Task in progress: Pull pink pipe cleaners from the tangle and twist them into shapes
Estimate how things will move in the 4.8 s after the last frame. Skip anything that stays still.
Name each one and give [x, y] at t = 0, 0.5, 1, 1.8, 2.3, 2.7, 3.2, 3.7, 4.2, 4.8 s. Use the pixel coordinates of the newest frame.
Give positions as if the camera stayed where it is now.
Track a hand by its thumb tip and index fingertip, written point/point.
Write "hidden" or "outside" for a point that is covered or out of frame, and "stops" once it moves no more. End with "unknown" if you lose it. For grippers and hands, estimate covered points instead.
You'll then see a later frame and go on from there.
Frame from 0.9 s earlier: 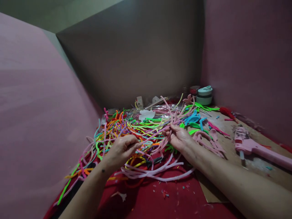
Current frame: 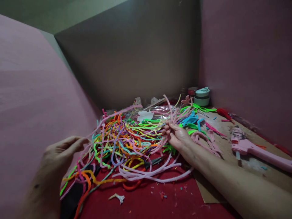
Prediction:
light pink pipe cleaners: [170, 125] [172, 126] [170, 127] [177, 127] [180, 128] [178, 131] [176, 134] [176, 133] [174, 133] [171, 133]
wavy pink pipe cleaner: [107, 117] [88, 132] [87, 148] [94, 141] [94, 141] [93, 143] [91, 144] [90, 146] [92, 132] [76, 127]
kinked pink pipe cleaner: hidden hidden hidden hidden [171, 93] [125, 102] [97, 146] [104, 135] [97, 127] [85, 114]
left hand: [89, 140]/[90, 141] [90, 145]/[90, 148] [95, 155]/[96, 157] unknown
right hand: [166, 123]/[168, 123] [168, 123]/[168, 122] [168, 125]/[168, 124] [169, 124]/[174, 138] [175, 123]/[172, 127] [175, 124]/[171, 128] [174, 126]/[170, 128] [174, 126]/[169, 128] [173, 123]/[170, 127] [171, 126]/[169, 126]

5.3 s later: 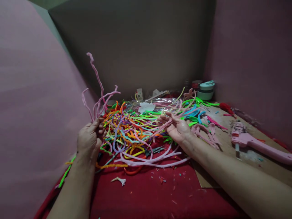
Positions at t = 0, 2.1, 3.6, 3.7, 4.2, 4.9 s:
light pink pipe cleaners: [171, 121] [169, 126] [141, 110] [133, 107] [126, 112] [150, 123]
wavy pink pipe cleaner: [94, 113] hidden [106, 120] stops
kinked pink pipe cleaner: [103, 106] hidden [117, 111] stops
bunch of long lilac-pink pipe cleaners: [152, 162] [152, 162] [152, 162] [146, 160] [139, 154] [145, 145]
right hand: [171, 115]/[168, 113] [166, 121]/[161, 116] [147, 146]/[145, 144] [150, 162]/[148, 157] [149, 151]/[149, 153] [149, 141]/[146, 141]

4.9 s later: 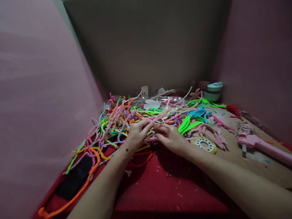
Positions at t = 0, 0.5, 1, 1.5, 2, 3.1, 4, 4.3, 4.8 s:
light pink pipe cleaners: [157, 118] [162, 117] [171, 117] [159, 121] [154, 123] [150, 122] [154, 117] [149, 120] [147, 118]
left hand: [153, 124]/[155, 128] [153, 124]/[153, 127] [144, 126]/[143, 127] [155, 123]/[157, 129] [153, 123]/[155, 124] [155, 124]/[156, 126] [145, 119]/[145, 115] [155, 126]/[154, 128] [154, 122]/[152, 126]
right hand: [156, 135]/[152, 135] [163, 121]/[162, 123] [169, 116]/[168, 118] [164, 119]/[162, 120] [157, 128]/[155, 131] [152, 134]/[155, 141] [156, 129]/[157, 138] stops

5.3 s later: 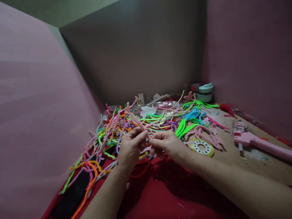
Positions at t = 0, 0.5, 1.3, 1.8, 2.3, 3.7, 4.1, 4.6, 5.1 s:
light pink pipe cleaners: [142, 128] [143, 130] [147, 133] [147, 133] [152, 136] [151, 140] [147, 142] [150, 135] [146, 134]
left hand: [148, 132]/[145, 136] [149, 133]/[146, 137] [152, 135]/[148, 137] [152, 135]/[148, 138] [153, 138]/[155, 138] [151, 144]/[149, 150] [150, 139]/[148, 141] [149, 140]/[148, 144] [147, 139]/[145, 144]
right hand: [148, 140]/[151, 147] [148, 139]/[152, 145] [149, 140]/[152, 146] [149, 141]/[156, 148] [152, 140]/[154, 145] [153, 146]/[156, 152] [154, 142]/[152, 147] [153, 143]/[153, 149] [148, 141]/[150, 147]

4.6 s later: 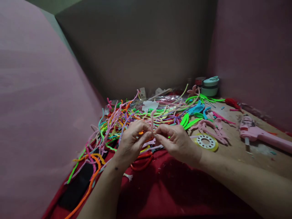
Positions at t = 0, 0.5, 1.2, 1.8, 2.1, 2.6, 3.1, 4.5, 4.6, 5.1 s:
light pink pipe cleaners: [152, 128] [149, 127] [147, 131] [150, 135] [151, 138] [151, 136] [155, 142] [163, 127] [166, 126] [163, 127]
left hand: [152, 134]/[151, 137] [149, 132]/[148, 138] [148, 133]/[146, 140] [151, 135]/[147, 142] [151, 134]/[148, 141] [152, 132]/[148, 139] [153, 132]/[151, 137] [170, 145]/[162, 148] [171, 147]/[165, 149] [161, 139]/[168, 137]
right hand: [156, 136]/[156, 142] [151, 134]/[153, 140] [151, 135]/[150, 142] [153, 135]/[155, 142] [151, 139]/[158, 147] [151, 136]/[159, 144] [151, 140]/[154, 144] [161, 121]/[165, 124] [162, 119]/[167, 122] [161, 123]/[165, 125]

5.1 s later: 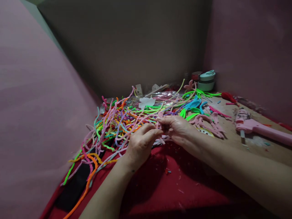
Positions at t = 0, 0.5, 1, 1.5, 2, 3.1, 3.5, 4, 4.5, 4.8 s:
light pink pipe cleaners: [159, 123] [155, 129] [154, 130] [155, 130] [155, 130] [153, 130] [152, 130] [156, 126] stops
left hand: [157, 136]/[164, 134] [149, 133]/[152, 129] [150, 134]/[154, 133] [152, 136]/[154, 136] [151, 132]/[150, 135] [152, 136]/[149, 141] [151, 134]/[149, 141] [155, 132]/[156, 131] [153, 133]/[154, 135] [153, 135]/[156, 134]
right hand: [157, 119]/[161, 122] [154, 127]/[155, 128] [154, 130]/[156, 131] [155, 132]/[159, 135] [156, 131]/[158, 133] [151, 131]/[152, 137] [150, 131]/[151, 135] [155, 126]/[156, 127] [155, 126]/[156, 129] [154, 127]/[156, 131]

